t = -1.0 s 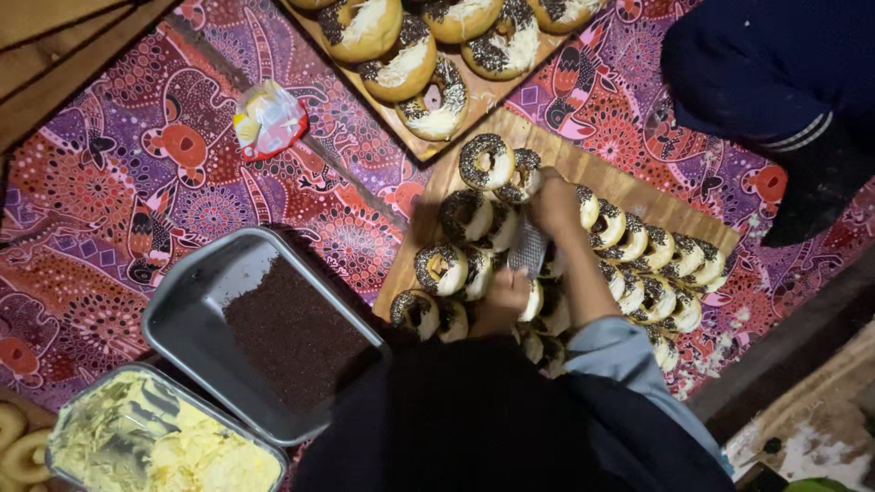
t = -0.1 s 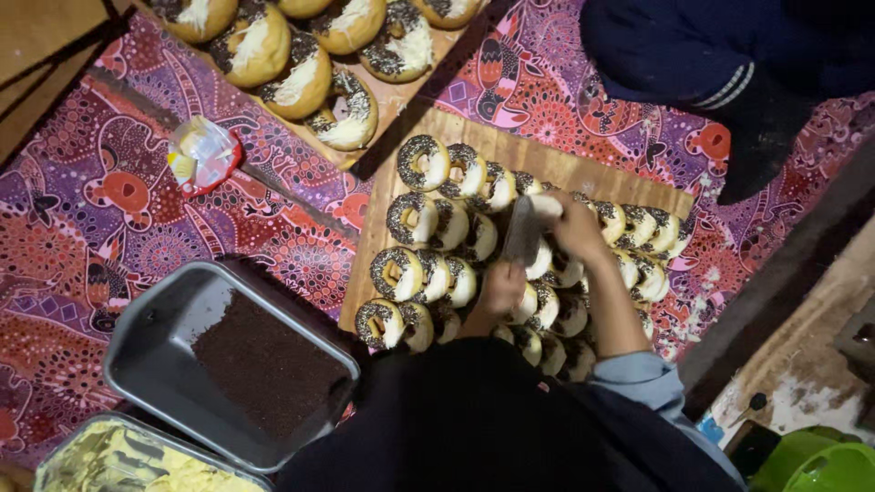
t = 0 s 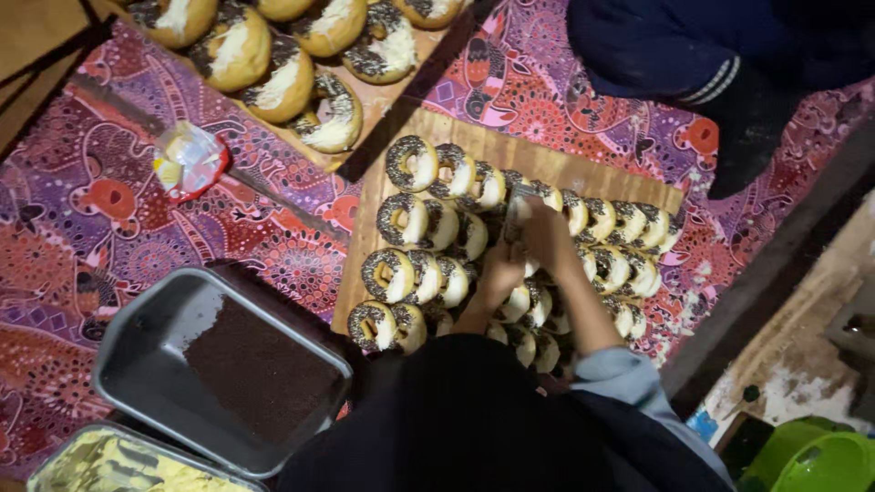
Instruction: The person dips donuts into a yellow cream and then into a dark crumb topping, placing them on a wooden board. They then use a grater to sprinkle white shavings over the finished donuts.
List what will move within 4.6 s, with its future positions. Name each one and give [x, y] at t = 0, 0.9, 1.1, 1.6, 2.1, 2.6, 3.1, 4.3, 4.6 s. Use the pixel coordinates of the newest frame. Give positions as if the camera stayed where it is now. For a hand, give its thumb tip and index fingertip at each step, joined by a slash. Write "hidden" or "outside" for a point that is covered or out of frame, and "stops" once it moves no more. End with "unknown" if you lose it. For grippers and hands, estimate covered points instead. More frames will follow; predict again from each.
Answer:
metal hand grater: [515, 219] [543, 230] [551, 264] [560, 229] [577, 238] [581, 251] [608, 216] [633, 262] [664, 222]
small piece of white cheese: [524, 208] [554, 201] [572, 202] [573, 214] [605, 231] [594, 195] [627, 205] [667, 198] [691, 215]
left hand: [520, 246]/[519, 253] [548, 262]/[542, 279] [546, 291]/[547, 306] [566, 262]/[564, 274] [581, 273]/[579, 284] [579, 279]/[573, 297] [608, 241]/[605, 249] [632, 297]/[628, 291] [657, 257]/[654, 258]
right hand: [531, 231]/[525, 211] [550, 206]/[550, 188] [566, 214]/[568, 193] [576, 226]/[574, 201] [608, 248]/[610, 219] [594, 205]/[594, 184] [624, 228]/[627, 211] [661, 204]/[663, 187] [696, 226]/[700, 208]

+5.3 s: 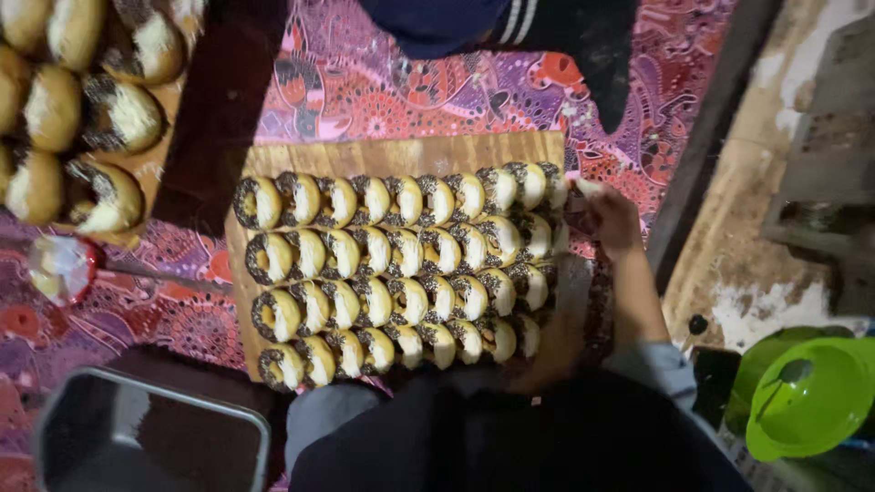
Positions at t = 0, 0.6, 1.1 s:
metal hand grater: [571, 284] [590, 419] outside
small piece of white cheese: [588, 189] [597, 422] outside
left hand: [572, 307]/[569, 302] [577, 453]/[579, 444] [480, 479]/[486, 473]
right hand: [595, 195]/[587, 184] [612, 433]/[595, 415] outside

